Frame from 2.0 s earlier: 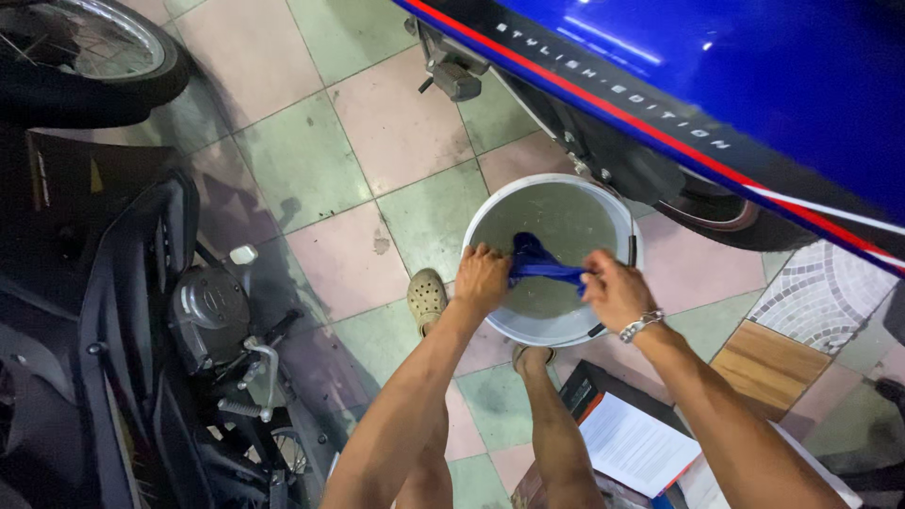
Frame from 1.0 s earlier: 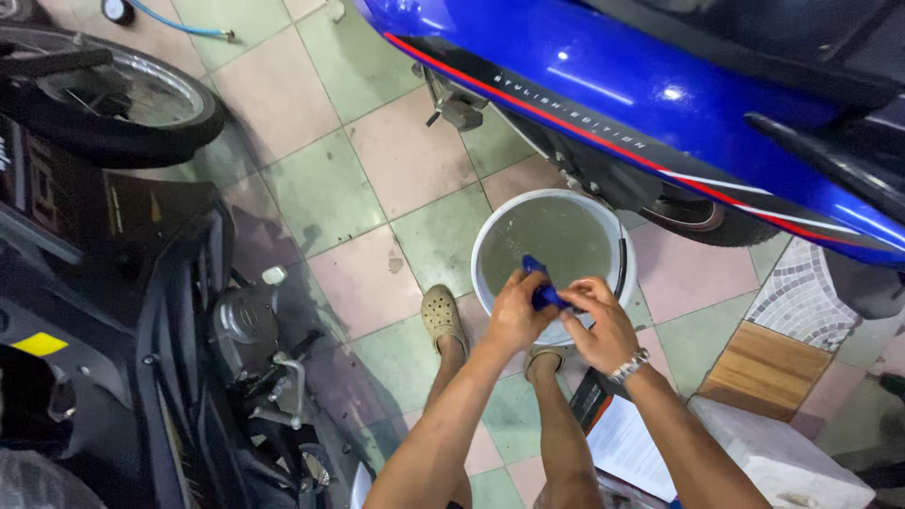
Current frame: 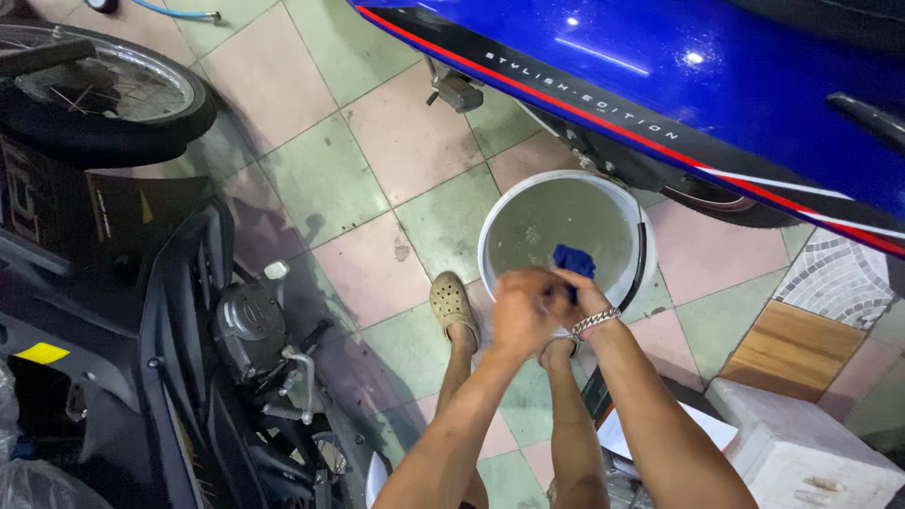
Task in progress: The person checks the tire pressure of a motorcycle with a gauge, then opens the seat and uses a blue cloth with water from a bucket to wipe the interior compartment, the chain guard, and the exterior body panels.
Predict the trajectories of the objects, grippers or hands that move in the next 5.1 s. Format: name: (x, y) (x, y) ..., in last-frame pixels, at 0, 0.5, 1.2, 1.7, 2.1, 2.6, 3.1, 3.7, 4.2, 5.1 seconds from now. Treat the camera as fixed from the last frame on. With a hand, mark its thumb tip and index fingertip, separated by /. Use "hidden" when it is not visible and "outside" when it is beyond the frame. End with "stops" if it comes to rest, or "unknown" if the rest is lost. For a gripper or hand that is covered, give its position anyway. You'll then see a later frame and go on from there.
blue cloth: (573, 266) (571, 277) (568, 288) (566, 311) (563, 295) (561, 275) (581, 283) (535, 269) (390, 256) (351, 255)
white plastic bucket: (566, 253) (566, 253) (566, 253) (566, 253) (566, 253) (566, 253) (566, 253) (532, 224) (384, 220) (314, 199)
left hand: (556, 295)/(552, 280) (566, 281)/(557, 266) (560, 247)/(604, 282) (587, 317)/(576, 313) (572, 293)/(563, 284) (553, 295)/(549, 267) (596, 319)/(583, 310) (549, 303)/(538, 286) (401, 266)/(402, 267) (356, 247)/(330, 229)
right hand: (559, 268)/(549, 271) (588, 261)/(566, 265) (571, 290)/(571, 264) (578, 289)/(575, 275) (583, 286)/(585, 279) (560, 302)/(565, 272) (633, 251)/(626, 258) (547, 243)/(550, 254) (390, 220)/(397, 229) (400, 252)/(403, 250)

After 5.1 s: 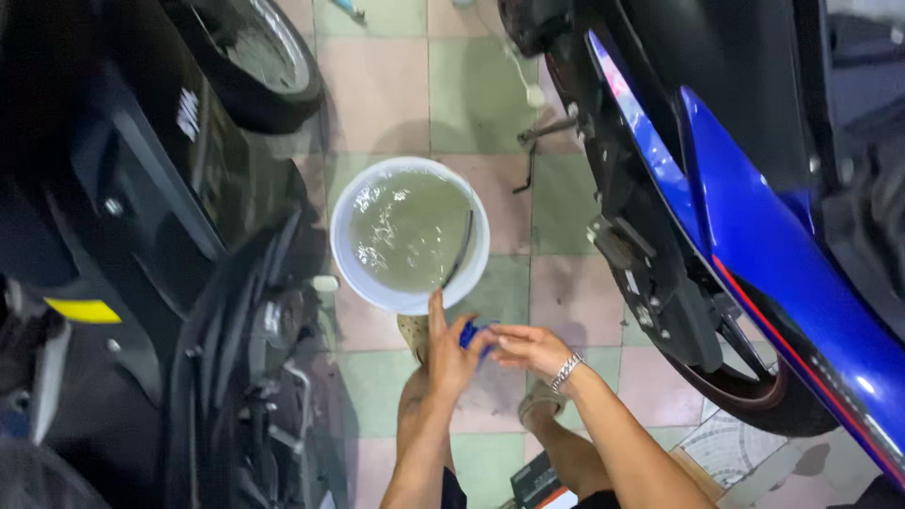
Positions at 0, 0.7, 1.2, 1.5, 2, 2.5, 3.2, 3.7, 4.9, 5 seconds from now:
blue cloth: (475, 338) (527, 344) (642, 321) (621, 239) (627, 249) (621, 285) (642, 313) (655, 310) (647, 312) (650, 317)
folding passenger footpeg: (611, 243) (611, 243) (611, 243) (611, 243) (611, 243) (611, 243) (611, 243) (593, 254) (597, 207) (582, 203)
left hand: (480, 332)/(466, 308) (514, 370)/(521, 344) (634, 313)/(613, 289) (628, 237)/(617, 212) (616, 222)/(609, 202) (658, 311)/(660, 294) (633, 309)/(619, 296) (608, 278)/(606, 273) (605, 236)/(599, 218) (587, 230)/(583, 218)
right hand: (502, 344)/(491, 336) (532, 338)/(526, 330) (661, 338)/(668, 341) (670, 348)/(686, 333) (687, 341)/(697, 336) (703, 339)/(715, 332) (646, 325)/(658, 306) (666, 320)/(673, 308) (654, 316)/(664, 312) (657, 324)/(668, 322)

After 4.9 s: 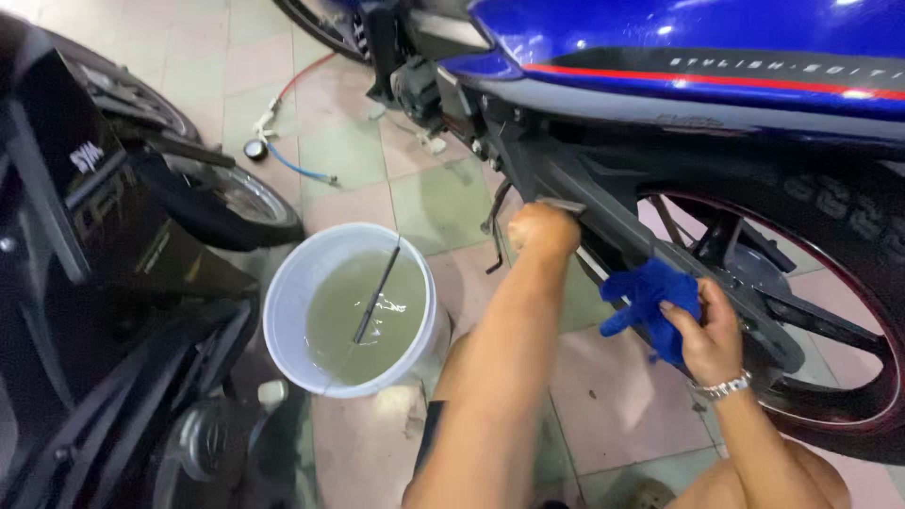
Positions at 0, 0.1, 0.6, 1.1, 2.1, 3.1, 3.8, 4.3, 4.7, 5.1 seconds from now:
blue cloth: (653, 304) (657, 306) (652, 260) (562, 193) (726, 315) (734, 389) (734, 384) (756, 381) (699, 391) (648, 366)
folding passenger footpeg: (549, 223) (533, 228) (525, 245) (527, 244) (525, 238) (504, 249) stops
left hand: (560, 238)/(549, 227) (540, 243)/(535, 237) (517, 264)/(509, 246) (519, 259)/(507, 246) (522, 249)/(513, 212) (606, 329)/(610, 319) (646, 358)/(644, 349) (656, 363)/(657, 360) (652, 368)/(661, 364) (648, 363)/(641, 340)
right hand: (664, 304)/(675, 295) (672, 310)/(685, 303) (644, 304)/(662, 246) (589, 203)/(553, 164) (695, 357)/(670, 308) (718, 418)/(713, 362) (720, 375)/(799, 372) (728, 363)/(730, 355) (700, 388)/(689, 390) (682, 387)/(693, 411)

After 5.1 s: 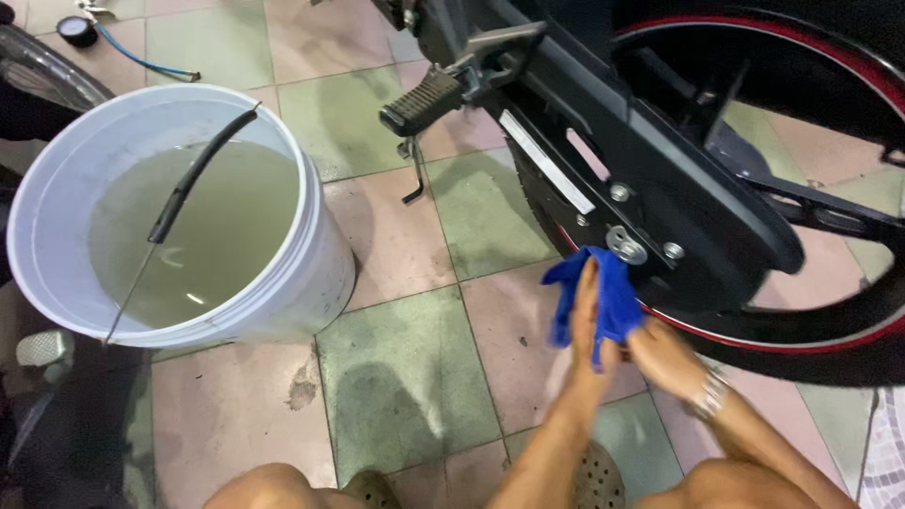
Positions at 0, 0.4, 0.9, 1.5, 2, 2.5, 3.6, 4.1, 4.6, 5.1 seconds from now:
blue cloth: (597, 294) (516, 188) (574, 245) (519, 184) (509, 178) outside (434, 65) outside outside (638, 164)
left hand: (602, 286)/(592, 262) (533, 176)/(543, 164) (597, 235)/(600, 223) (499, 151)/(520, 135) (509, 181)/(506, 175) outside (441, 59)/(436, 43) outside outside (714, 218)/(719, 150)
right hand: (632, 319)/(641, 347) (741, 231)/(780, 173) (708, 211)/(757, 149) (704, 220)/(752, 154) (706, 221)/(766, 168) (700, 231)/(768, 164) (574, 182)/(633, 99) (588, 170)/(662, 90) (670, 246)/(760, 173) (744, 327)/(814, 277)

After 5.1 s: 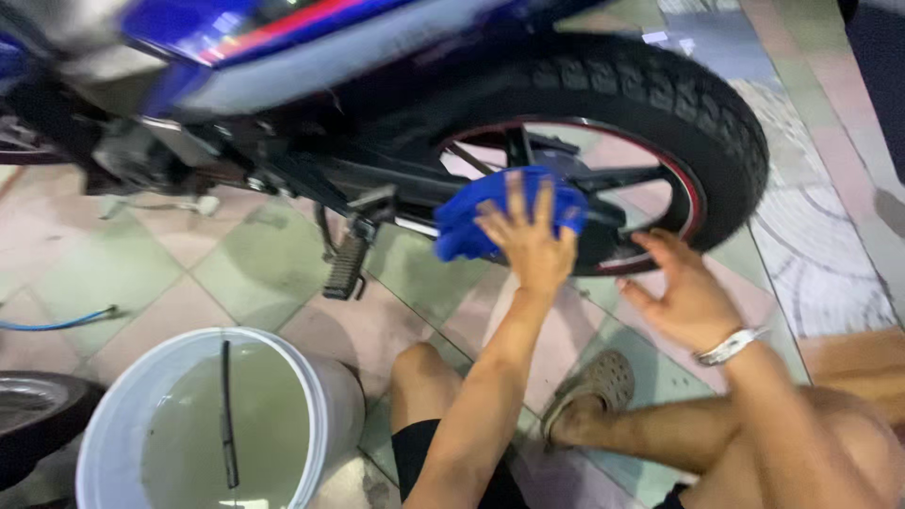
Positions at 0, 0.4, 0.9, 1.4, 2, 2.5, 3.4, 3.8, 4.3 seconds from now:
blue cloth: (506, 212) (577, 247) (532, 273) (570, 271) (568, 277) (611, 302) (91, 464) (237, 471) (236, 439)
left hand: (569, 219)/(546, 181) (589, 275)/(618, 251) (573, 279)/(585, 253) (593, 266)/(549, 261) (605, 280)/(571, 268) (603, 304)/(594, 288) (129, 478)/(116, 495) (284, 453)/(275, 454) (233, 456)/(235, 460)
right hand: (621, 284)/(637, 232) (690, 276)/(686, 252) (615, 330)/(595, 308) (615, 324)/(602, 308) (630, 348)/(615, 332) (649, 341)/(628, 317) (365, 476)/(370, 468) (217, 457)/(230, 439) (208, 483)/(225, 447)

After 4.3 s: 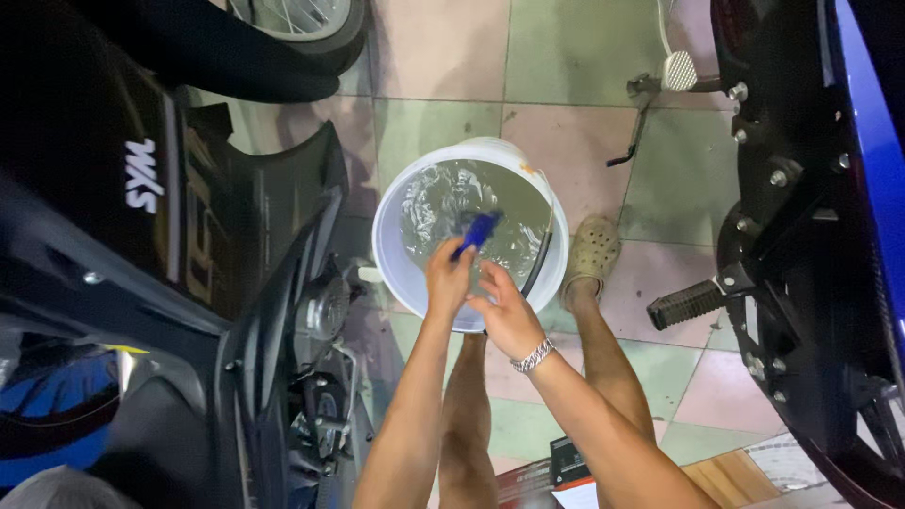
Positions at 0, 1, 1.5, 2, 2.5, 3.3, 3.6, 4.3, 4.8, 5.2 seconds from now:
blue cloth: (477, 233) (470, 251) (473, 255) (479, 265) (455, 271) hidden hidden (421, 247) (442, 329) (476, 493)
left hand: (470, 250)/(466, 244) (426, 294)/(420, 287) (457, 238)/(454, 235) (457, 249)/(460, 251) (419, 223)/(490, 248) (483, 278)/(468, 266) (450, 281)/(447, 272) (412, 255)/(404, 235) (485, 374)/(448, 333) outside/(502, 500)
right hand: (472, 300)/(482, 262) (476, 251)/(475, 237) (494, 232)/(462, 238) (447, 289)/(460, 282) (461, 289)/(452, 252) (477, 258)/(482, 255) (465, 284)/(471, 277) (439, 283)/(429, 228) unknown

